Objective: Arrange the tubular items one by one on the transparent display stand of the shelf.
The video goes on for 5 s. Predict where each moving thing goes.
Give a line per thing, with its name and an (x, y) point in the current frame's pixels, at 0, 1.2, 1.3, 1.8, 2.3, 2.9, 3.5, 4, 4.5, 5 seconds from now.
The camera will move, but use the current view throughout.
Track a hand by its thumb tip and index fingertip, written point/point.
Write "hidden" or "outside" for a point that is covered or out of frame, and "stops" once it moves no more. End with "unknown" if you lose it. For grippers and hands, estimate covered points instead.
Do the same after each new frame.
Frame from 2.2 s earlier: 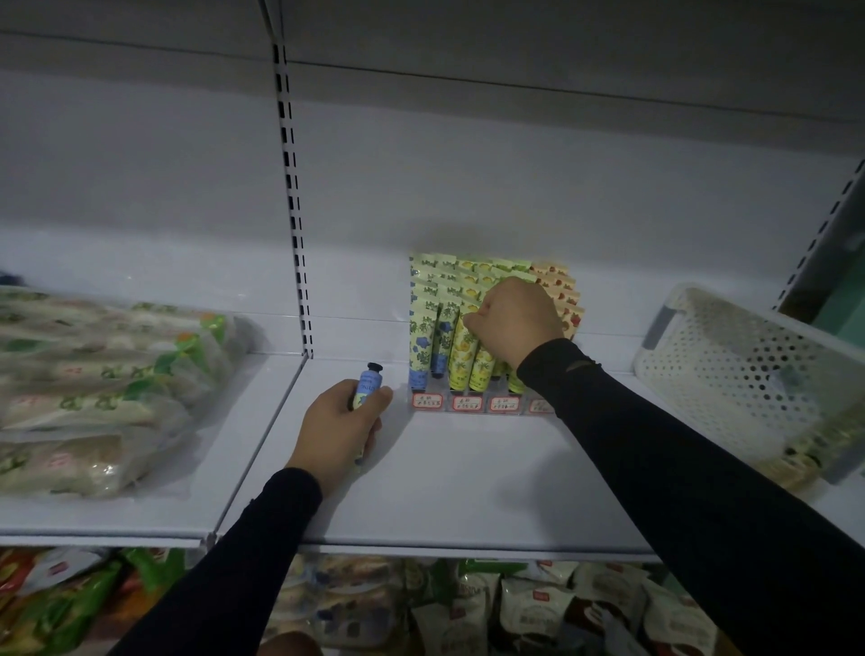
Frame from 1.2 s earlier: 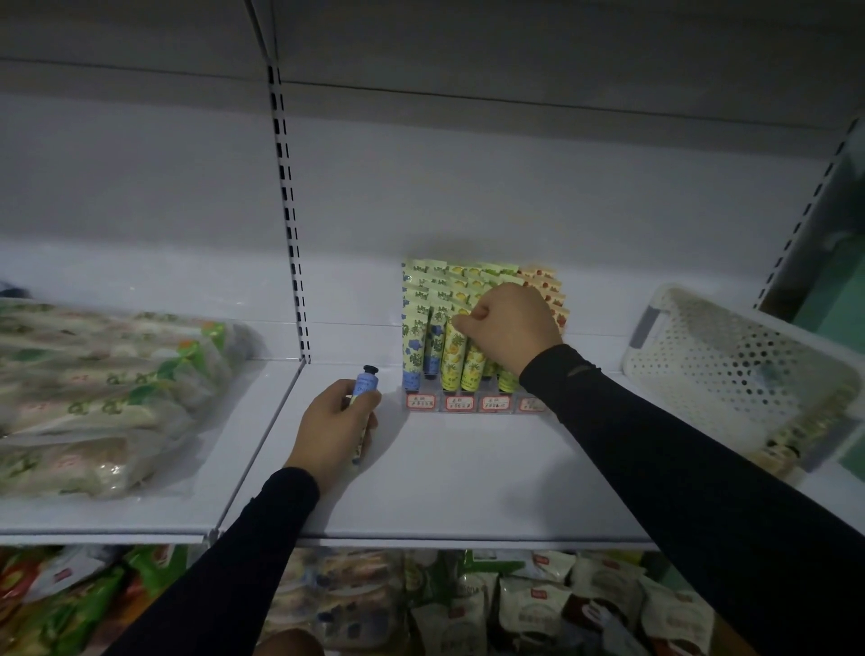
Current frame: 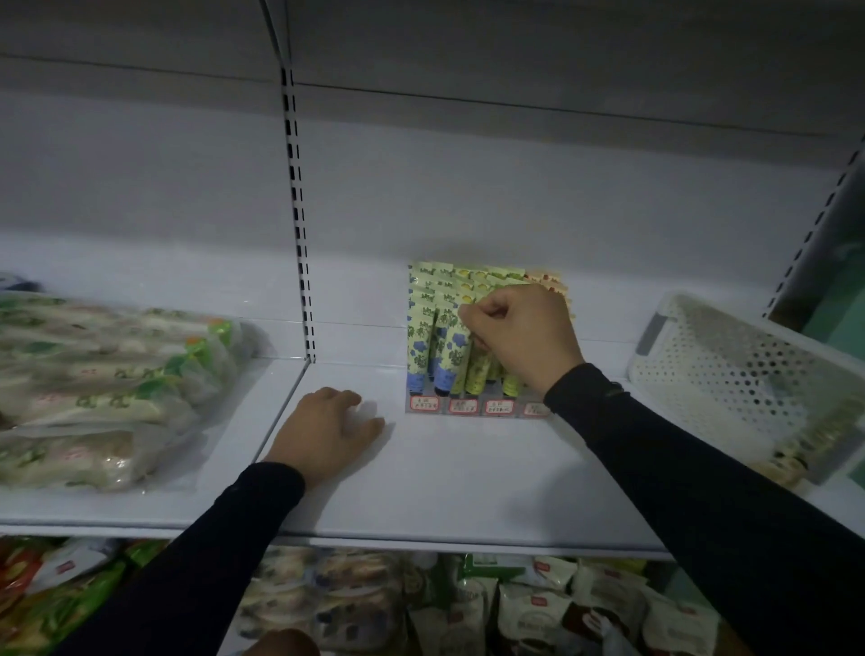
left hand: (381, 418)/(360, 406) (385, 433)/(360, 422) (384, 433)/(359, 421) (384, 434)/(359, 424) (384, 432)/(358, 421) (385, 433)/(359, 426) (385, 433)/(358, 424) (384, 434)/(362, 424) (385, 433)/(360, 422) (385, 427)/(356, 417)
right hand: (465, 305)/(478, 334) (454, 318)/(458, 340) (453, 317)/(462, 342) (453, 319)/(462, 344) (447, 315)/(466, 348) (453, 320)/(461, 344) (451, 317)/(463, 338) (479, 291)/(483, 319) (469, 320)/(487, 350) (476, 312)/(485, 335)

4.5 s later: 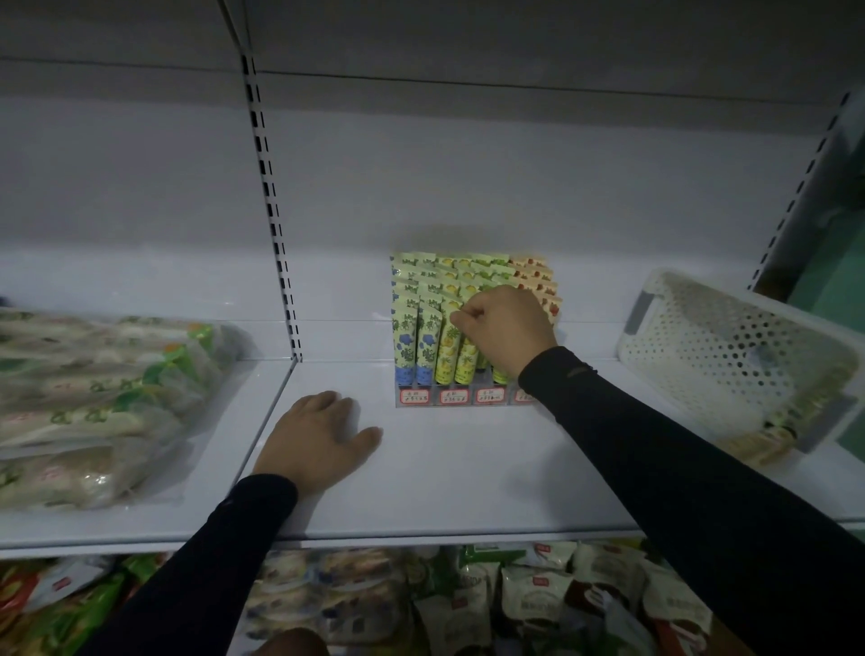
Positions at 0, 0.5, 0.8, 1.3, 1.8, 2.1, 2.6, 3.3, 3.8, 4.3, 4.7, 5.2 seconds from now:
green patterned tube: (812, 400) (812, 400) (812, 400) (812, 400) (812, 400) (812, 400) (812, 400) (820, 379) (773, 388) (683, 376) (569, 368) (552, 392)
cream and red patterned tube: (757, 446) (757, 446) (757, 446) (757, 446) (757, 446) (774, 434) (768, 421) (681, 396) (673, 390) (592, 376) (480, 387) (443, 412)
white perforated plastic basket: (737, 361) (737, 361) (737, 361) (737, 361) (737, 361) (737, 348) (734, 360) (757, 366) stops
left hand: (375, 429)/(350, 419) (376, 423)/(346, 415) (394, 416)/(371, 384) (651, 476)/(623, 413) (769, 447)/(726, 403) (781, 443)/(734, 449) (763, 423)/(755, 420) (672, 397)/(677, 396) (665, 391)/(670, 389) (584, 376)/(585, 368) (479, 393)/(476, 364) (456, 397)/(457, 385)
right hand: (454, 310)/(474, 339) (460, 301)/(472, 324) (534, 328)/(537, 330) (755, 515)/(762, 457) (823, 447)/(849, 431) (795, 425)/(834, 401) (849, 414)/outside (734, 392)/(790, 373) (769, 410)/(766, 381) (709, 374)/(717, 376) (561, 390)/(558, 359) (536, 369)/(539, 377)

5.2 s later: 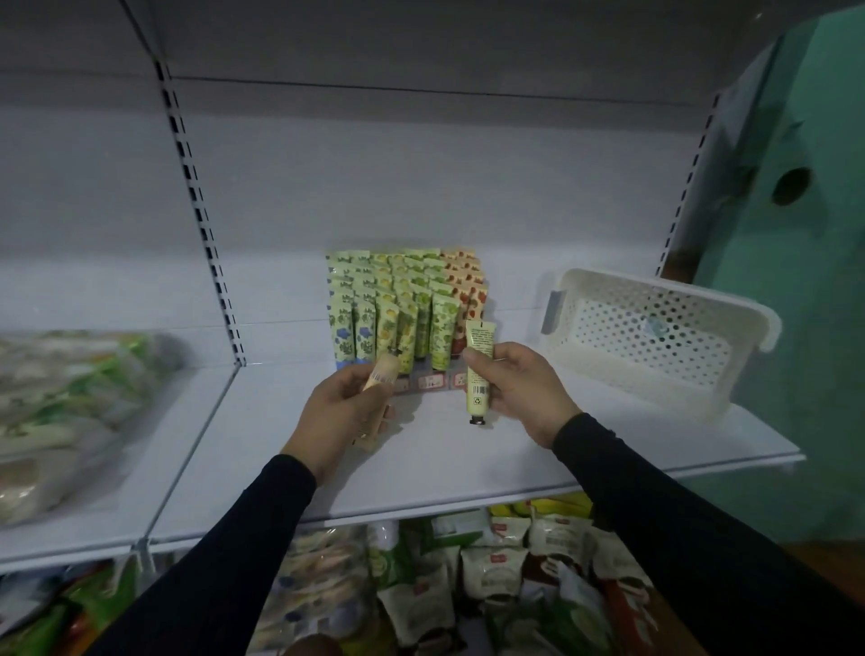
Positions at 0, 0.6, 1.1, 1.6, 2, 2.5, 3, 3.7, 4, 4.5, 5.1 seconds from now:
green patterned tube: (477, 371) (448, 436) (425, 458) (426, 457) (441, 439) (459, 382) (439, 317) (425, 336) stops
cream and red patterned tube: (377, 398) (390, 403) (395, 409) (391, 408) stops
left hand: (391, 383)/(393, 373) (403, 394)/(406, 387) (407, 399)/(411, 394) (403, 398)/(407, 393) stops
right hand: (463, 352)/(468, 359) (466, 373)/(466, 372) (418, 423)/(446, 411) (427, 420)/(439, 416) (426, 409)/(437, 394) (463, 346)/(460, 355) (450, 278)/(450, 284) (426, 301)/(434, 312) (432, 298)/(436, 315) (428, 298)/(433, 314) (428, 300)/(440, 319)

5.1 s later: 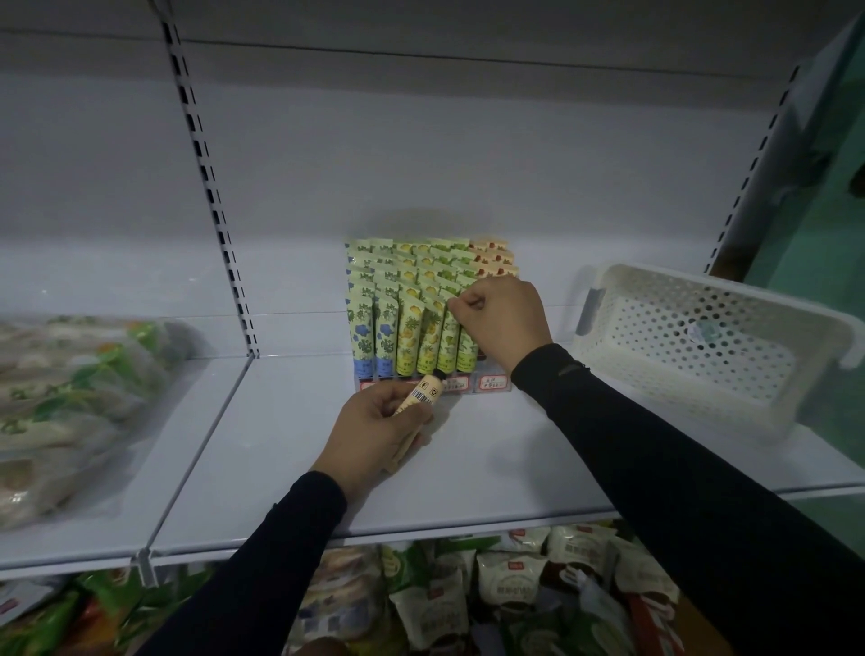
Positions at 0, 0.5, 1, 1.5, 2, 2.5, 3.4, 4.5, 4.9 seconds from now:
cream and red patterned tube: (412, 414) (412, 414) (423, 414) (474, 413) (507, 348) (517, 321) (495, 332) stops
left hand: (428, 403)/(431, 392) (428, 407)/(431, 394) (433, 394)/(444, 395) (466, 396)/(477, 403) (457, 419)/(442, 439) (476, 461)/(463, 411) stops
right hand: (456, 295)/(468, 316) (456, 287)/(461, 301) (464, 408)/(441, 376) (487, 421)/(472, 392) (517, 371)/(509, 346) (518, 315)/(538, 319) (506, 301)/(511, 323) (499, 293)/(514, 326) (500, 291)/(521, 333)

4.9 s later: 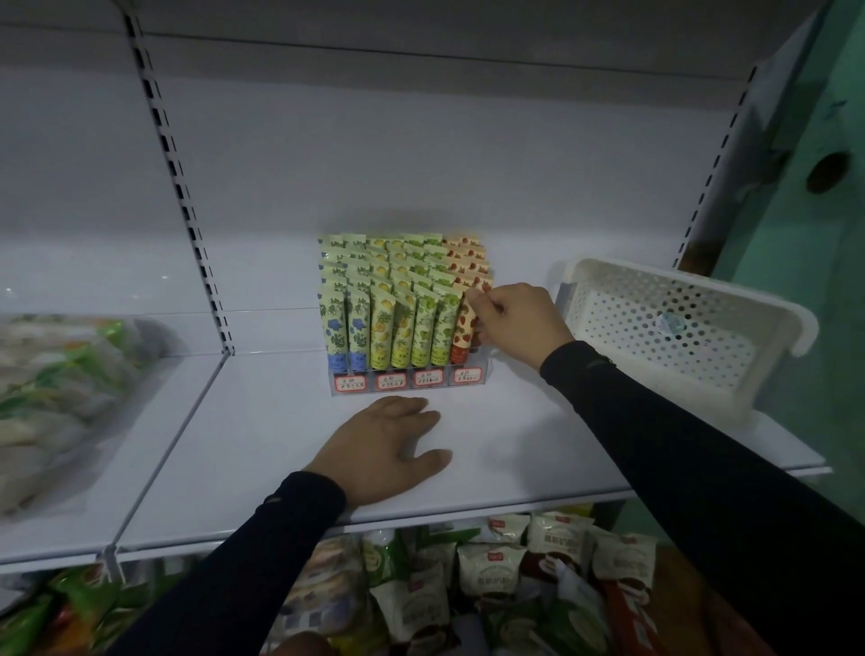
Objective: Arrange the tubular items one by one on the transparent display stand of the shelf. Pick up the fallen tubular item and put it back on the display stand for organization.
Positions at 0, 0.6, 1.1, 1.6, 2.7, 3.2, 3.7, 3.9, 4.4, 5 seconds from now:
cream and red patterned tube: hidden hidden outside outside outside outside outside outside outside (593, 349)
left hand: (447, 449)/(438, 404) (459, 430)/(447, 396) (769, 552)/(744, 475) outside outside outside outside outside (769, 493)/(743, 424) (468, 444)/(437, 402)
right hand: (470, 285)/(492, 327) (545, 351)/(545, 341) outside outside outside outside outside outside outside (596, 332)/(594, 329)

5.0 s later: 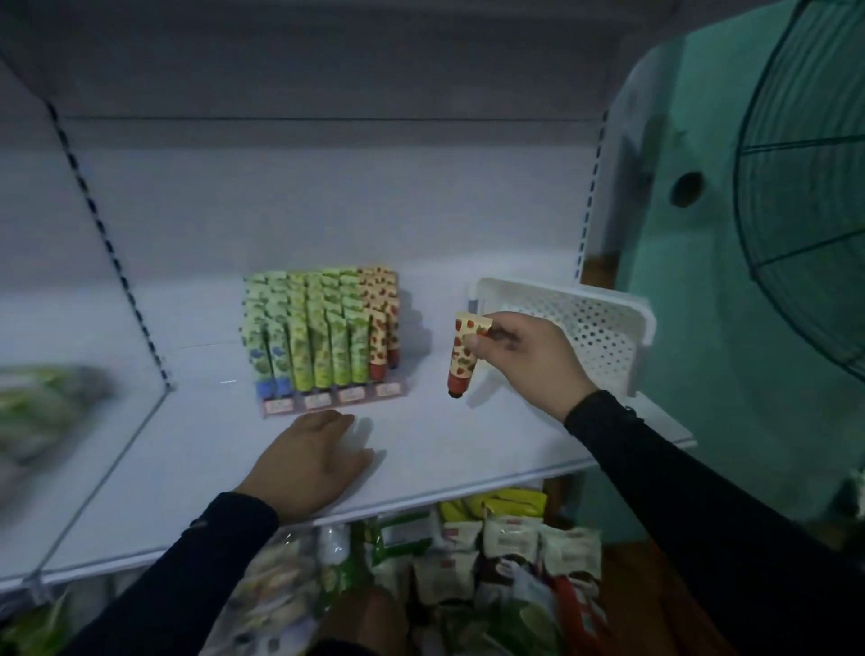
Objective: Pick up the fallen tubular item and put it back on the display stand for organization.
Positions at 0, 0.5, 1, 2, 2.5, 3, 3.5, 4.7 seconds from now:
cream and red patterned tube: (465, 354) (401, 335) (395, 341) stops
left hand: (373, 448)/(354, 414) (365, 455)/(351, 415) (367, 456)/(353, 422) (367, 457)/(353, 425) (367, 456)/(348, 432) stops
right hand: (468, 340)/(468, 337) (405, 317)/(408, 320) (402, 315)/(406, 331) (398, 310)/(400, 325) (396, 309)/(410, 330) (395, 310)/(412, 333) (394, 311)/(415, 340) (393, 311)/(403, 333)

